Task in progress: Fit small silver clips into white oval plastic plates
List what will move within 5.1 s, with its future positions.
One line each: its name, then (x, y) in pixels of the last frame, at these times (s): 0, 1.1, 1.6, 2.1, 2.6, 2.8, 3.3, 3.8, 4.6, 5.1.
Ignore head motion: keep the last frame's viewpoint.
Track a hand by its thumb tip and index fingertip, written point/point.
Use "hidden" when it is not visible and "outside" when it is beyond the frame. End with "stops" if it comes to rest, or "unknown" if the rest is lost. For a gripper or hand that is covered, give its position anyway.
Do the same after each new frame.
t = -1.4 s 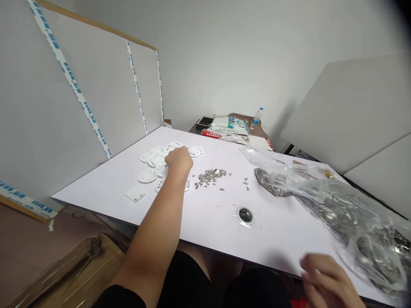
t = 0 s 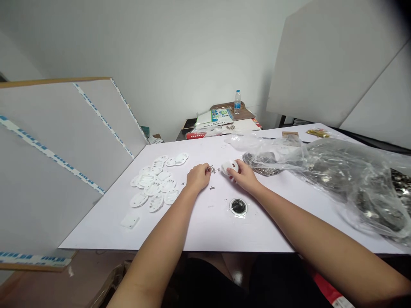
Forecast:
left hand: (208, 172)/(210, 172) (217, 164)/(217, 164) (219, 166)/(219, 164) (218, 169)/(220, 168) (218, 169)/(218, 168) stops
right hand: (228, 169)/(230, 169) (223, 177)/(228, 175) (222, 180)/(224, 171) (225, 175)/(225, 166) (227, 174)/(226, 166) stops

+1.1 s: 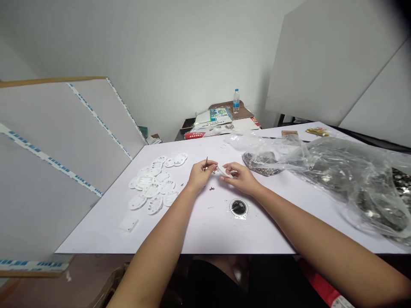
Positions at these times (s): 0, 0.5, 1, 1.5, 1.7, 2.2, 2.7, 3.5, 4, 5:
right hand: (222, 177)/(228, 176) (222, 181)/(224, 172) (225, 175)/(224, 166) (227, 175)/(226, 166) (227, 174)/(226, 166) (228, 173)/(226, 165) (226, 175)/(224, 166) (227, 172)/(226, 163) stops

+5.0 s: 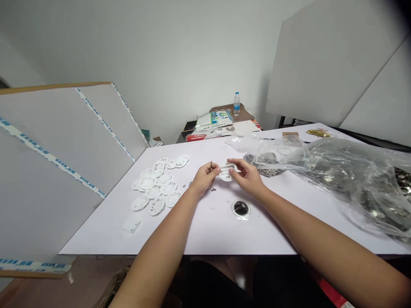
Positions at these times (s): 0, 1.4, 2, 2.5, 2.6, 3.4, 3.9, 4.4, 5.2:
white oval plastic plate: (226, 173) (228, 173) (232, 179) stops
thin metal pick tool: (211, 166) (210, 168) (223, 178) stops
left hand: (222, 168)/(218, 171) (218, 167)/(219, 169) (218, 179)/(225, 180) (216, 181)/(222, 180) (216, 181)/(222, 180) (214, 181)/(221, 182) (212, 181)/(219, 184) stops
right hand: (230, 170)/(228, 162) (224, 182)/(224, 162) (234, 188)/(225, 174) (230, 188)/(225, 175) stops

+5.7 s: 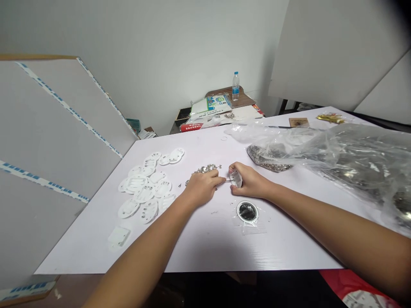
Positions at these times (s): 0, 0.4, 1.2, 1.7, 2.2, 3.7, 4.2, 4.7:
white oval plastic plate: (236, 178) (236, 178) (236, 179) (235, 179) (235, 179) (239, 168) (239, 166) (235, 169)
thin metal pick tool: (228, 181) (229, 181) (227, 180) (227, 179) (228, 175) (227, 168) (226, 162) (220, 164)
left hand: (215, 183)/(224, 183) (214, 183)/(220, 186) (213, 183)/(222, 184) (212, 184)/(219, 185) (216, 183)/(222, 184) (239, 169)/(235, 169) (237, 172)/(232, 169) (236, 174)/(229, 171)
right hand: (234, 187)/(232, 175) (233, 187)/(232, 175) (234, 188)/(231, 176) (234, 188)/(231, 176) (234, 188)/(231, 176) (245, 156)/(236, 165) (243, 159)/(236, 172) (239, 165)/(238, 172)

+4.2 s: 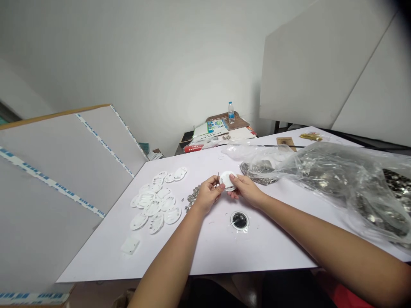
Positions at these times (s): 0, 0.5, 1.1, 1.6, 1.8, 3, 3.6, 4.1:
white oval plastic plate: (228, 181) (226, 183) (231, 182) (229, 184) (229, 185) (226, 189) stops
thin metal pick tool: (218, 177) (214, 179) (195, 179) (196, 180) (197, 181) (215, 181) stops
left hand: (226, 185)/(224, 183) (226, 187)/(222, 185) (199, 187)/(197, 186) (198, 188)/(198, 189) (198, 187)/(197, 185) (220, 186)/(218, 187) (220, 186)/(220, 184) (219, 187)/(219, 188)
right hand: (230, 175)/(227, 185) (228, 180)/(229, 186) (229, 185)/(230, 180) (228, 189)/(229, 182) (228, 188)/(229, 182) (229, 196)/(224, 185) stops

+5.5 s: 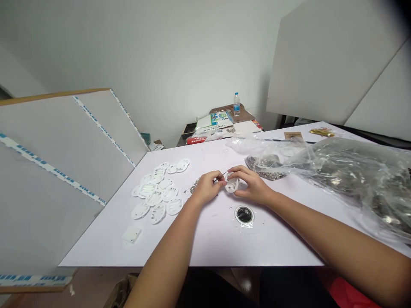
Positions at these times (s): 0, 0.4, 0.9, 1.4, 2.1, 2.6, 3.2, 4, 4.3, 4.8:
thin metal pick tool: (222, 175) (218, 173) (219, 174) (219, 175) (213, 175) (224, 179) (225, 189) stops
left hand: (226, 183)/(223, 183) (229, 182)/(223, 182) (227, 182)/(225, 182) (227, 182)/(224, 187) (229, 185)/(220, 188) (221, 181)/(223, 183) (225, 189)/(228, 190) (225, 189)/(228, 190) (224, 189)/(227, 192) (221, 190)/(225, 194)

